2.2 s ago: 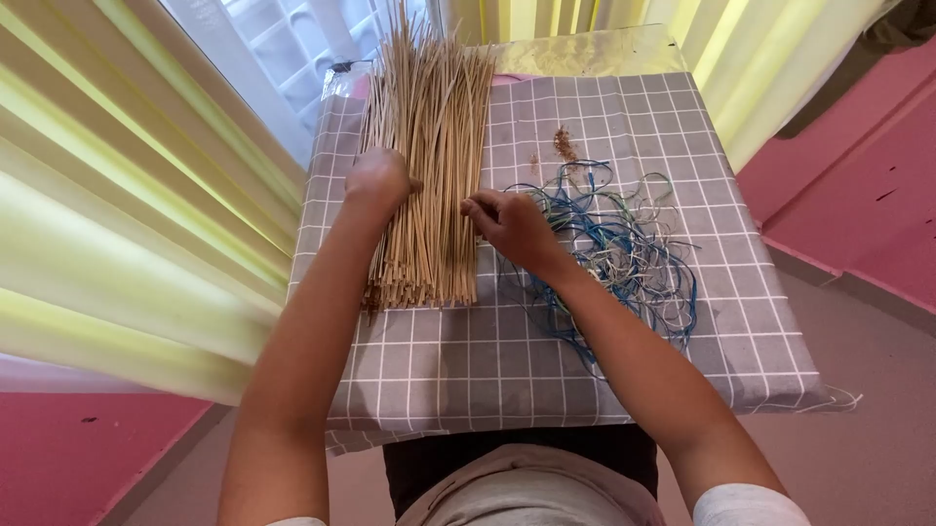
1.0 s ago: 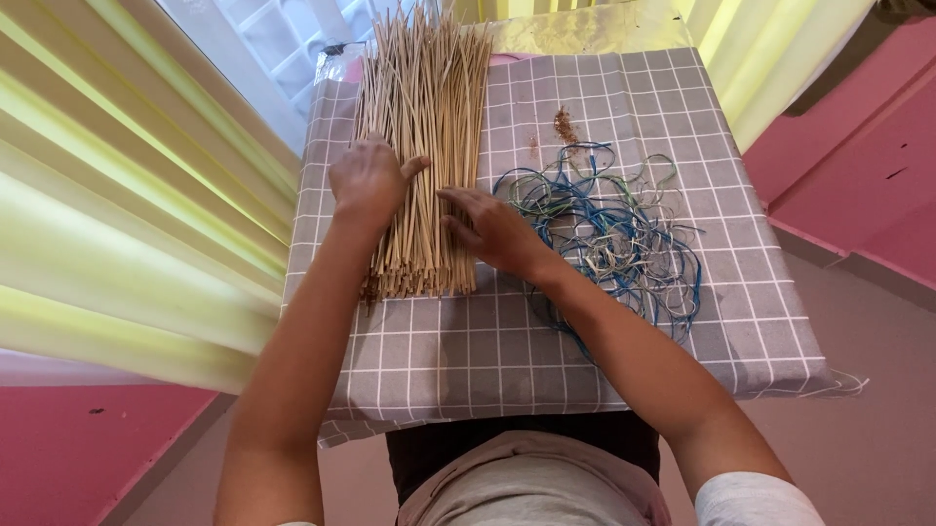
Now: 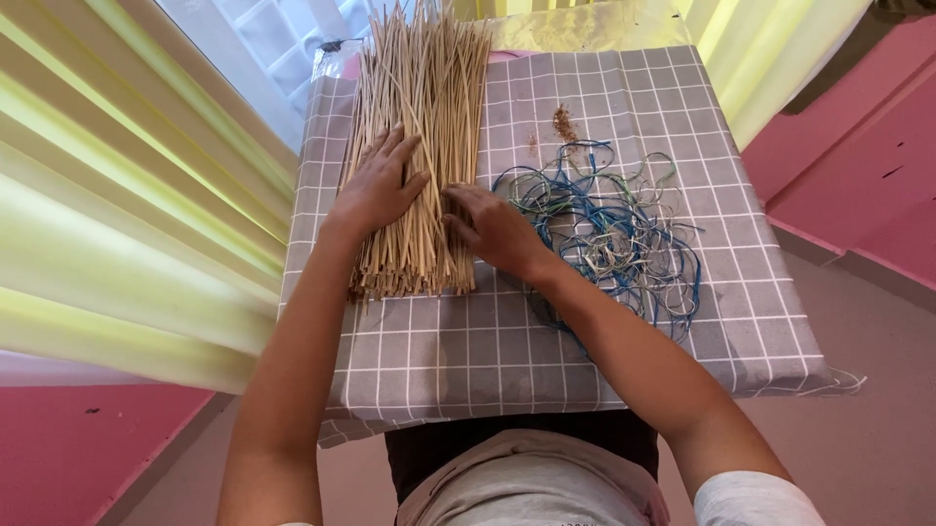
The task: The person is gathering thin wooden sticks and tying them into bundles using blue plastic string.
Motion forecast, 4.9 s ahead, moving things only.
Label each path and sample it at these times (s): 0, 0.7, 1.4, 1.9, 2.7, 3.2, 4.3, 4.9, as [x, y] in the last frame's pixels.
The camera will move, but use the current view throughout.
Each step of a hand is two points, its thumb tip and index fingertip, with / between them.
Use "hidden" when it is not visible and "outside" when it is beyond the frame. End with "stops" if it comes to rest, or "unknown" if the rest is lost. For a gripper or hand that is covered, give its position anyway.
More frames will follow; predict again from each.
bundle of thin wooden sticks: hidden hidden hidden [468, 154] [512, 125] [482, 144] [472, 133] [512, 127]
left hand: [430, 179]/[420, 139] [432, 173]/[406, 171] [407, 139]/[403, 155] [450, 139]/[449, 150] [467, 180]/[463, 186] [472, 128]/[469, 137] [455, 143]/[452, 149] [453, 168]/[430, 174]
right hand: [445, 215]/[442, 187] [450, 216]/[445, 194] [457, 204]/[450, 191] [466, 179]/[458, 194] [519, 144]/[495, 156] [489, 157]/[474, 167] [474, 168]/[469, 187] [497, 160]/[488, 177]

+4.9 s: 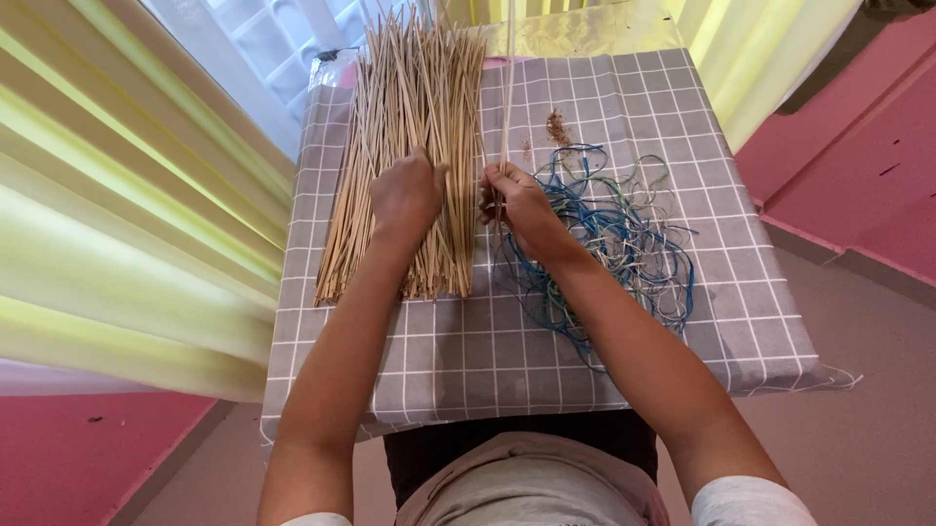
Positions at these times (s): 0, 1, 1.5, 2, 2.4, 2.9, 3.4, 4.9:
bundle of thin wooden sticks: [505, 131] [503, 135] [454, 149] [456, 146] [462, 145] [464, 144] [478, 139] [480, 142]
left hand: [448, 173]/[426, 180] [411, 160]/[406, 164] [446, 126]/[443, 129] [458, 135]/[445, 125] [458, 133]/[444, 122] [462, 139]/[449, 128] [382, 154]/[349, 178] [364, 163]/[362, 172]
right hand: [490, 165]/[482, 182] [493, 165]/[484, 179] [463, 176]/[464, 187] [461, 164]/[465, 192] [470, 163]/[466, 186] [472, 169]/[460, 189] [485, 167]/[471, 181] [486, 167]/[472, 181]

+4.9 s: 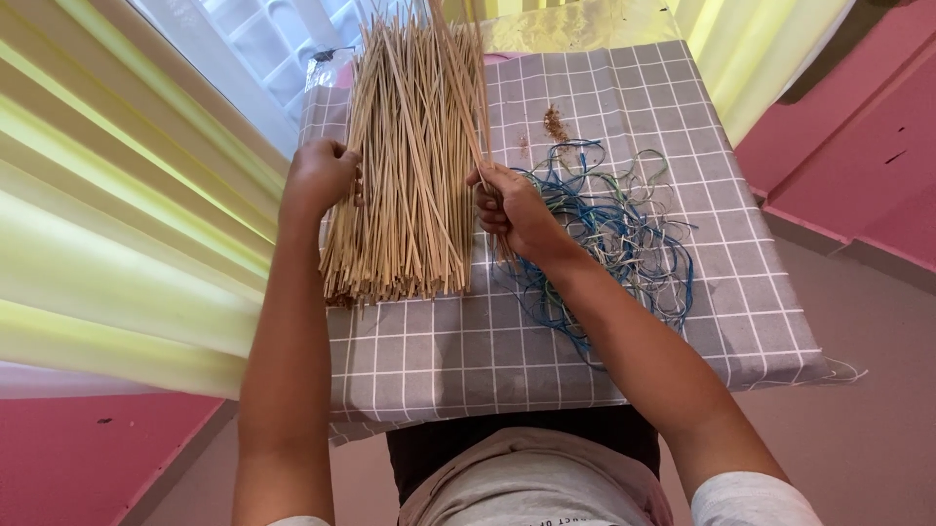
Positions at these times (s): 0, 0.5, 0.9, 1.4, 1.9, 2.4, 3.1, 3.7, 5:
bundle of thin wooden sticks: [478, 139] [489, 134] [488, 133] [459, 140] [456, 140] [466, 136] [465, 137] [482, 137] [482, 137]
left hand: [362, 162]/[361, 171] [306, 135]/[322, 146] [328, 127]/[328, 132] [376, 121]/[395, 126] [417, 124]/[437, 126] [444, 132]/[461, 139] [447, 112]/[457, 104] [400, 147]/[382, 153] [360, 138]/[364, 160]
right hand: [484, 164]/[470, 178] [493, 157]/[476, 168] [491, 157]/[472, 172] [454, 178]/[444, 183] [448, 181]/[442, 189] [463, 163]/[453, 162] [459, 172]/[452, 171] [486, 152]/[481, 182] [484, 154]/[475, 183]

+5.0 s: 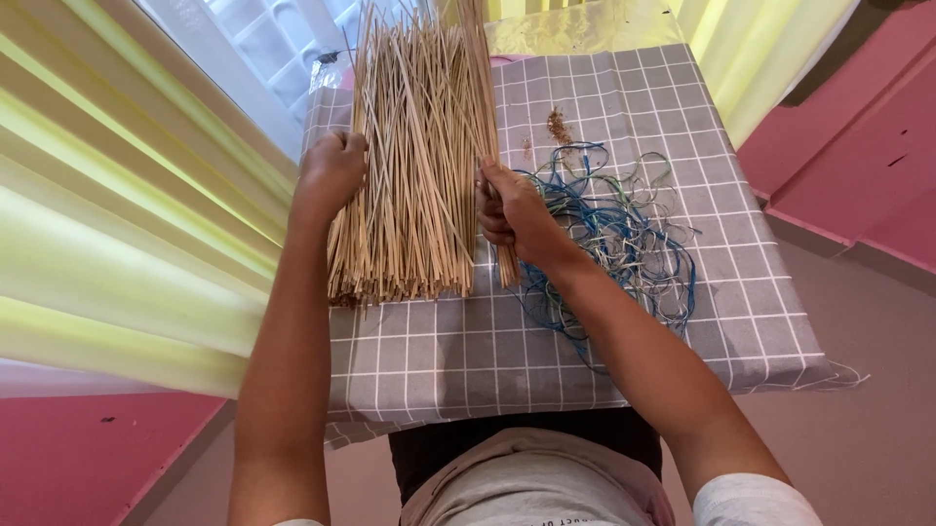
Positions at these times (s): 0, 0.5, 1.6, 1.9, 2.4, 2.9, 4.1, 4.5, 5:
bundle of thin wooden sticks: [487, 140] [483, 141] [469, 133] [476, 135] [443, 132] [494, 151] [530, 120] stops
left hand: [366, 140]/[369, 162] [382, 128]/[401, 133] [469, 144]/[457, 134] [463, 126]/[439, 148] [464, 99]/[459, 156] [511, 220]/[499, 265] [453, 178]/[408, 159] [432, 177]/[398, 164] [408, 164]/[386, 162]
right hand: [489, 157]/[480, 186] [475, 167]/[460, 187] [471, 170]/[477, 198] [481, 161]/[472, 188] [463, 215]/[454, 230] [502, 136]/[461, 177] [513, 141]/[510, 171] stops

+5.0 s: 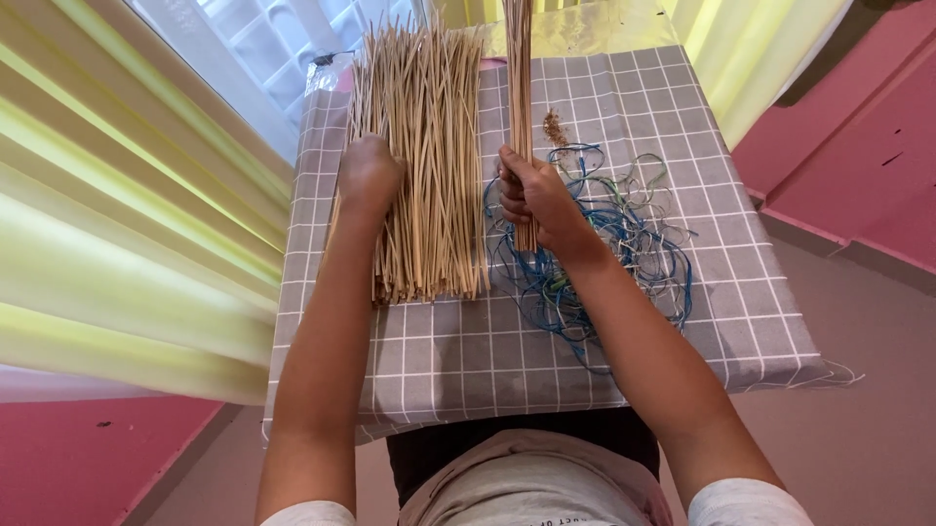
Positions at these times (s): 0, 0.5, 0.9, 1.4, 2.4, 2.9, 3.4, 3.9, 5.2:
bundle of thin wooden sticks: [521, 120] [518, 120] [500, 121] [460, 119] [439, 171] [439, 176] [422, 182] [443, 175] [480, 173]
left hand: [404, 165]/[382, 163] [385, 163]/[379, 163] [407, 119]/[410, 127] [438, 104]/[441, 119] [495, 247]/[484, 263] [490, 247]/[467, 301] [488, 252]/[449, 313] [496, 255]/[466, 310] [380, 176]/[358, 177]
right hand: [504, 147]/[501, 174] [503, 147]/[498, 174] [490, 151]/[473, 178] [455, 177]/[463, 197] [428, 317]/[434, 268] [437, 312]/[431, 288] [414, 358]/[412, 340] [447, 314]/[435, 302] [454, 288]/[480, 323]

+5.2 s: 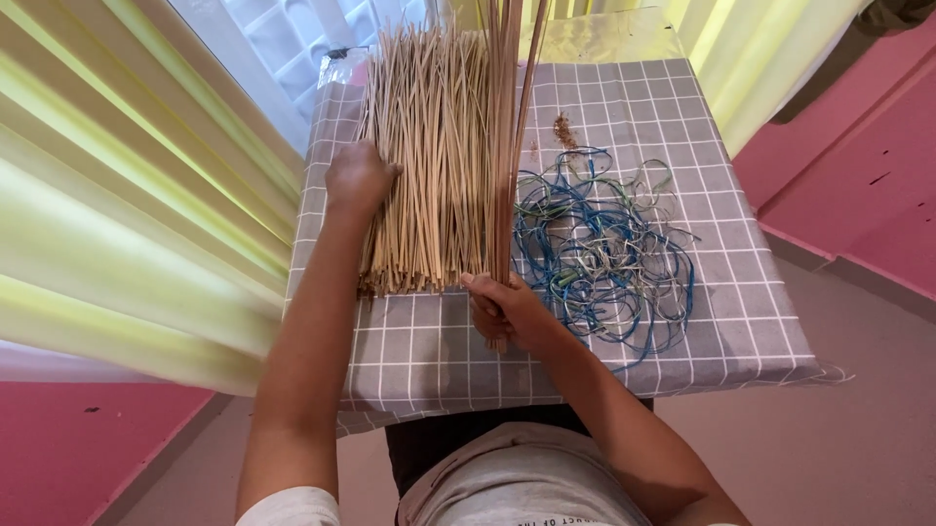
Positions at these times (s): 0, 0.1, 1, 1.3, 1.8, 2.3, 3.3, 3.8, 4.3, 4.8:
bundle of thin wooden sticks: [503, 168] [505, 168] [493, 165] [507, 166] [441, 156] [476, 167] [493, 160] [477, 158] [284, 149] [278, 182]
left hand: [398, 169]/[375, 169] [391, 165]/[378, 166] [487, 194]/[486, 186] [457, 166]/[494, 197] [512, 224]/[514, 253] [519, 244]/[517, 271] [528, 254]/[485, 297] [524, 249]/[486, 287] [402, 162]/[404, 229] [393, 190]/[405, 247]
right hand: [472, 278]/[495, 313] [474, 277]/[497, 311] [463, 240]/[461, 255] [454, 245]/[458, 290] [448, 280]/[458, 304] [436, 318]/[428, 303] [461, 277]/[465, 285] [438, 285]/[446, 294] [456, 281]/[469, 280] [472, 293]/[480, 274]

